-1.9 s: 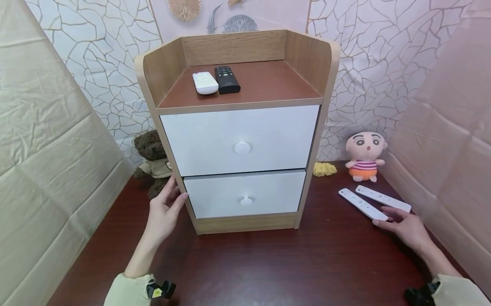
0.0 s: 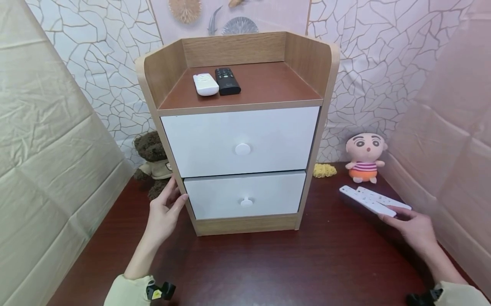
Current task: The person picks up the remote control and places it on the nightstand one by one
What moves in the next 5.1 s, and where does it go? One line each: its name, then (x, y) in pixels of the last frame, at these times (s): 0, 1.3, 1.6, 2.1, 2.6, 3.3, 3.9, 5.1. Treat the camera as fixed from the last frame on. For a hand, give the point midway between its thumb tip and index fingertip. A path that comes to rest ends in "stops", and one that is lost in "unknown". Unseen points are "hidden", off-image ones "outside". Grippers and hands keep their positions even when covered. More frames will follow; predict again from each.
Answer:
white remote control: (367, 202) (384, 174) (384, 169) (386, 162) (370, 147) (325, 111) (293, 86) (271, 81)
right hand: (387, 211) (408, 187) (410, 185) (414, 179) (401, 165) (354, 126) (317, 97) (286, 89)

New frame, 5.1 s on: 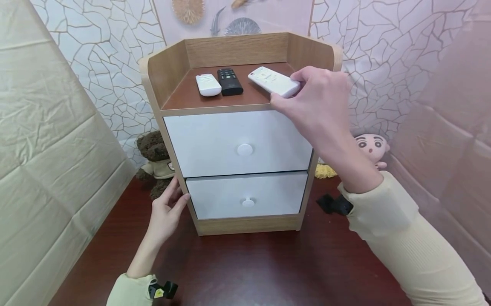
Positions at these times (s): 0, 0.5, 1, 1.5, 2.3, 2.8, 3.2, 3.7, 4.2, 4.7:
white remote control: (274, 82) (265, 77) (259, 78) (253, 76) stops
right hand: (289, 90) (281, 83) (275, 84) (263, 89) (262, 82) (281, 78) (332, 92) (393, 140) (405, 172) (405, 190)

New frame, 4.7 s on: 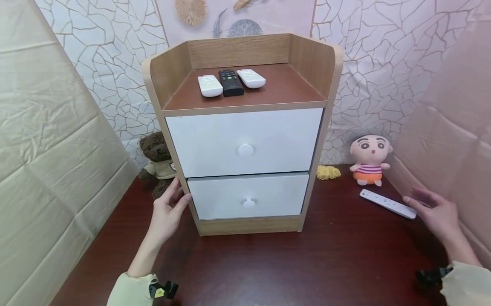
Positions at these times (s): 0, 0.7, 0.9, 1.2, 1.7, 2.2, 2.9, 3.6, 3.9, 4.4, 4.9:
white remote control: (388, 204) (388, 204) (388, 203) (387, 203) (386, 204) (388, 205) (388, 207) (396, 197) (395, 190) (395, 184) (388, 178)
right hand: (409, 192) (406, 202) (406, 203) (405, 205) (404, 210) (403, 212) (401, 214) (412, 204) (415, 198) (420, 195) (414, 189)

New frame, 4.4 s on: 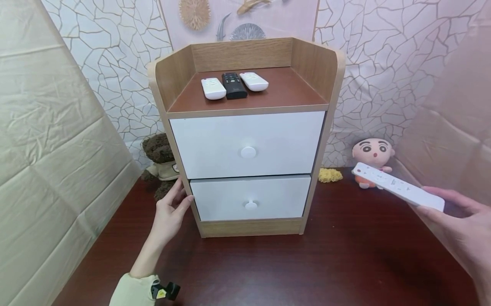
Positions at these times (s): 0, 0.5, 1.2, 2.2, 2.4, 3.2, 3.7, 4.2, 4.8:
white remote control: (397, 187) (390, 181) (350, 147) (318, 104) (312, 98) (301, 91) (293, 88) (286, 83) (281, 81)
right hand: (422, 198) (417, 192) (379, 160) (341, 111) (333, 102) (317, 92) (306, 87) (297, 83) (293, 84)

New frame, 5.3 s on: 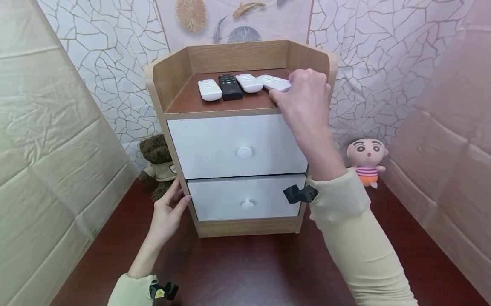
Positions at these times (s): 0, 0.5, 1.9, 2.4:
right hand: (287, 88) (287, 86) (287, 88) (287, 73)

